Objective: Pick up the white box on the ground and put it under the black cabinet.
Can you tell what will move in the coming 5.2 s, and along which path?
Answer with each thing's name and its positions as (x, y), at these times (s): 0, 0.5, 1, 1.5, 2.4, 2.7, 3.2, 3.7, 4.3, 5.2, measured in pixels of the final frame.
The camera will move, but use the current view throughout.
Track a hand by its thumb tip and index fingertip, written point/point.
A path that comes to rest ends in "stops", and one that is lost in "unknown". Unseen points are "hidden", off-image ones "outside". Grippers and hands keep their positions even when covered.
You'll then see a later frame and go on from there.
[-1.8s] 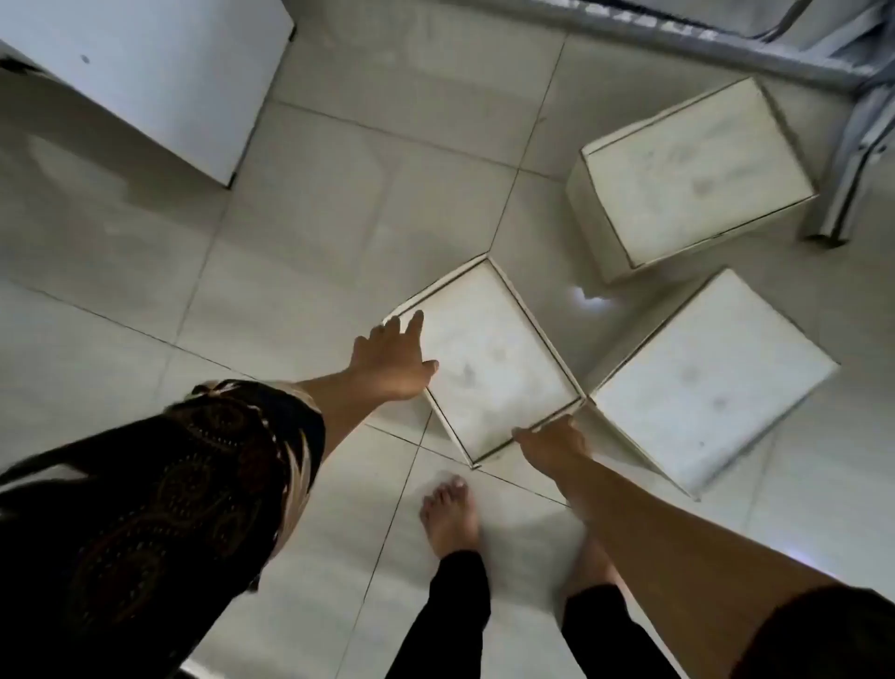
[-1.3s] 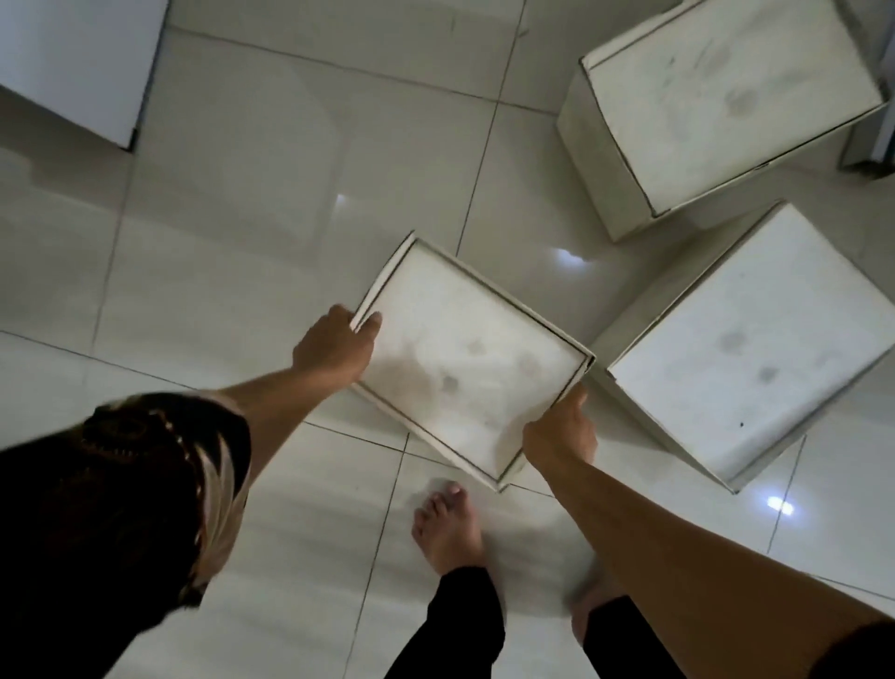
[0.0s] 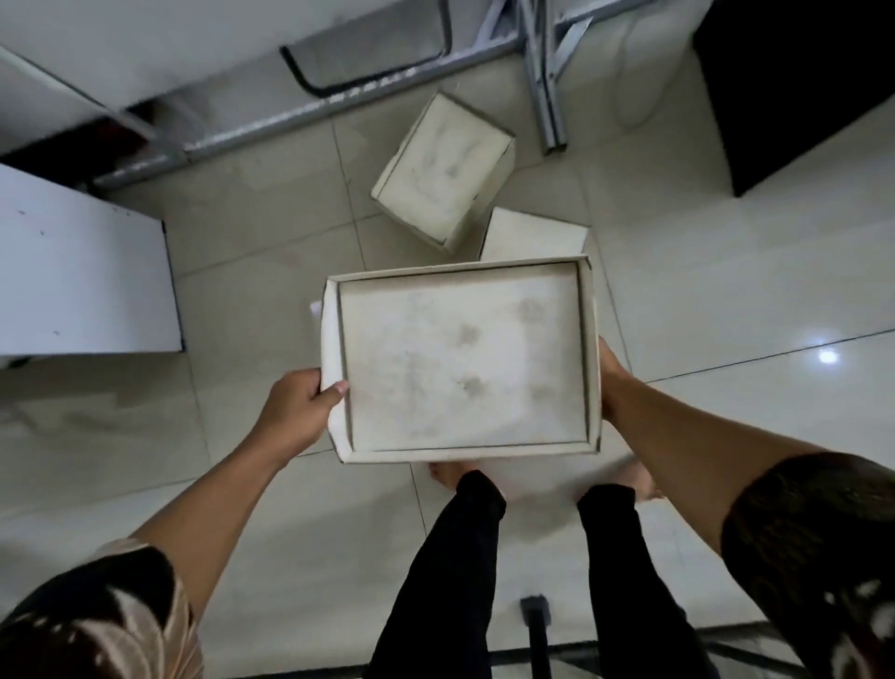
white cardboard box: (463, 360) outside outside outside outside outside outside outside outside outside
left hand: (341, 384)/(336, 409) outside/(886, 261) outside outside outside outside outside outside outside (872, 262)/(894, 192)
right hand: (564, 319)/(537, 337) outside outside outside outside outside outside outside outside outside

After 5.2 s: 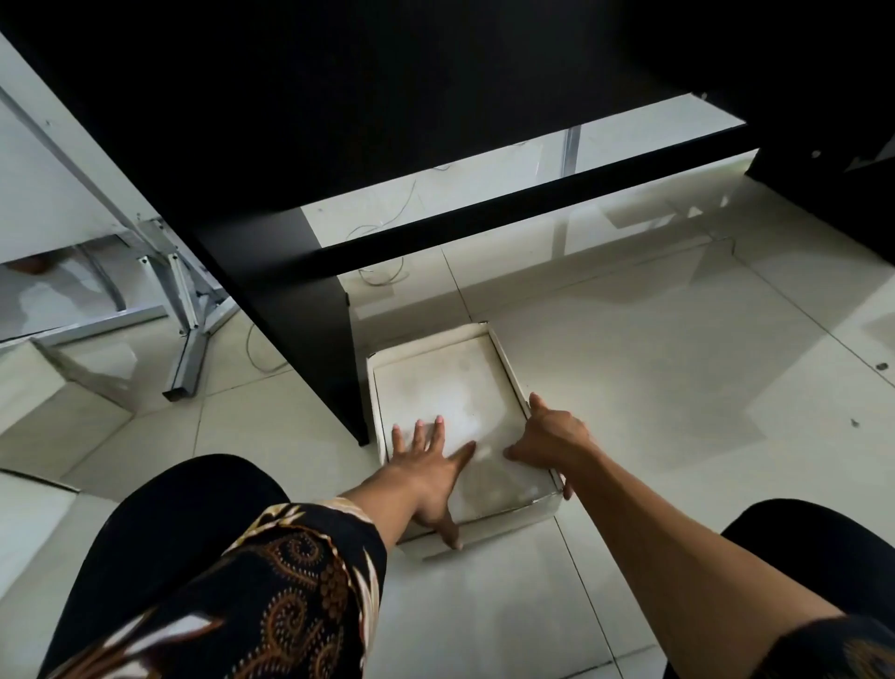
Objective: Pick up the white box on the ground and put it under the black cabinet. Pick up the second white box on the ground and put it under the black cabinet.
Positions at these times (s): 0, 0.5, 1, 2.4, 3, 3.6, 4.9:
white cardboard box: (459, 424) (404, 353) (388, 331) hidden (372, 323) stops
left hand: (456, 542)/(472, 435) (393, 432)/(393, 363) (355, 396)/(352, 390) unknown
right hand: (512, 451)/(535, 404) (470, 397)/(479, 353) (431, 377)/(470, 329) unknown

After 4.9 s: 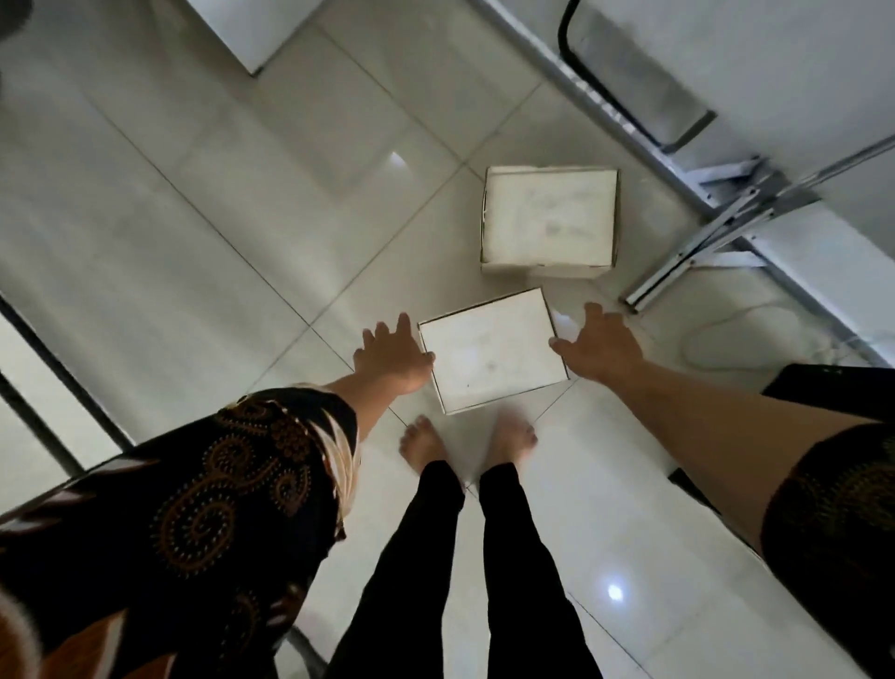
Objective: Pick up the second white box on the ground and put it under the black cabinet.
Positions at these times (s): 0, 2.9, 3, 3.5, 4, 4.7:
white cardboard box: (492, 350) (622, 635) outside outside outside outside
left hand: (431, 350)/(399, 312) (512, 482)/(523, 518) (557, 569)/(558, 600) outside outside outside
right hand: (551, 340)/(593, 309) outside/(721, 677) outside outside outside outside

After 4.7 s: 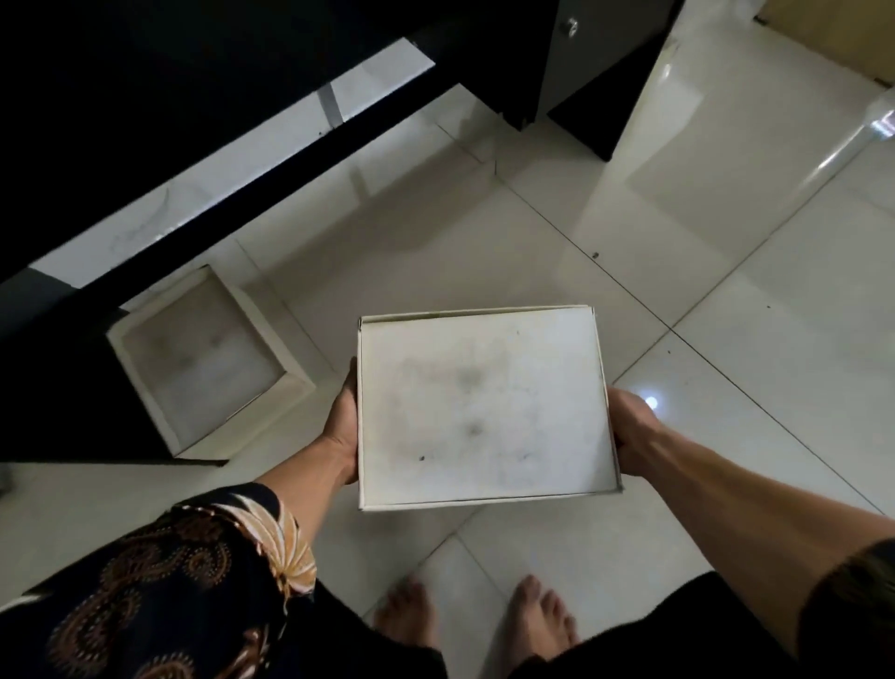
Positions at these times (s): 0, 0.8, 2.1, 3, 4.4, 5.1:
white cardboard box: (485, 407) (480, 381) (483, 368) (419, 351) (327, 327) (296, 306)
left hand: (368, 359)/(409, 383) (396, 362)/(393, 385) (442, 349)/(422, 306) (437, 410)/(398, 359) (354, 377)/(315, 333) (314, 366)/(267, 347)
right hand: (569, 395)/(564, 404) (505, 347)/(535, 347) (497, 355)/(541, 374) (426, 323)/(443, 280) (360, 361)/(405, 287) (325, 338)/(369, 268)

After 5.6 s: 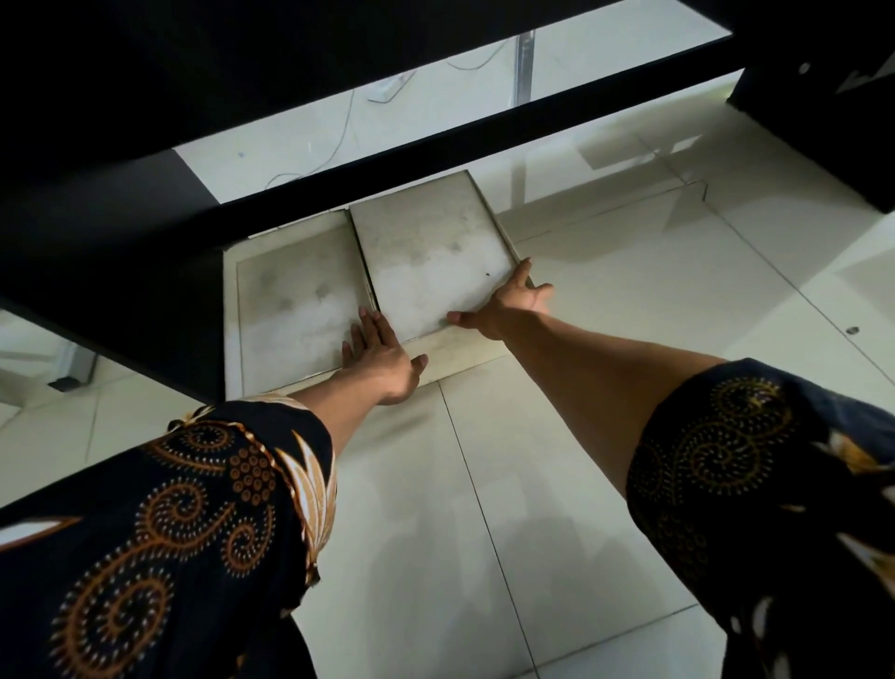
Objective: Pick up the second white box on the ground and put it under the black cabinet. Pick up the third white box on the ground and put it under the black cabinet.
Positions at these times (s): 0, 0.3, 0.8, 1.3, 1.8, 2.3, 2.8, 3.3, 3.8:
left hand: (422, 355)/(374, 312) (458, 349)/(405, 305) (819, 230)/(757, 140) unknown
right hand: (446, 318)/(533, 261) (464, 323)/(540, 276) (816, 202)/outside unknown

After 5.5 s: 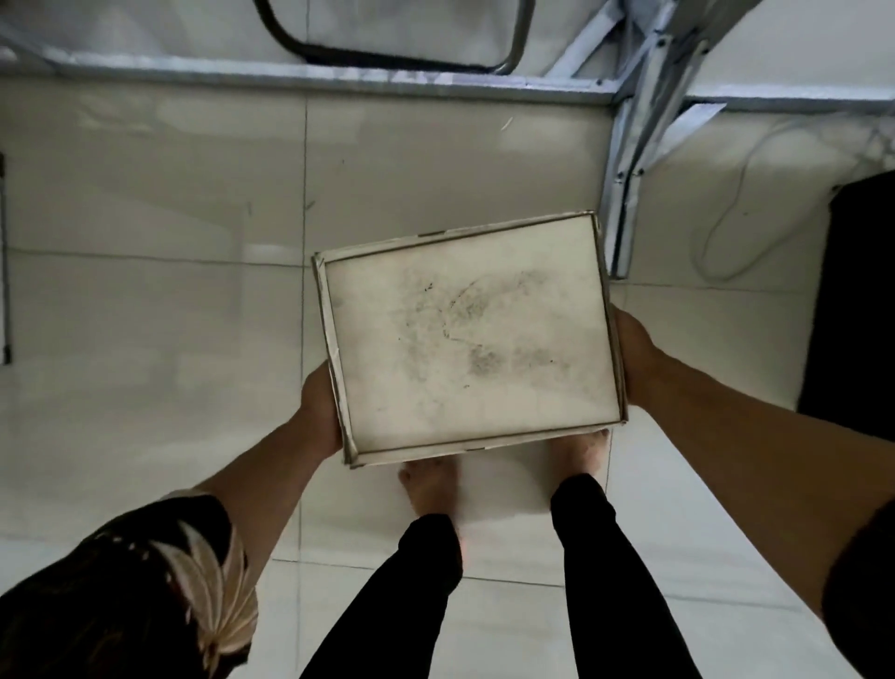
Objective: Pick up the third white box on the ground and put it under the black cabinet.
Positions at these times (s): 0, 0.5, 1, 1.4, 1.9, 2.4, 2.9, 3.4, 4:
white cardboard box: hidden (599, 401) outside outside outside outside outside outside outside

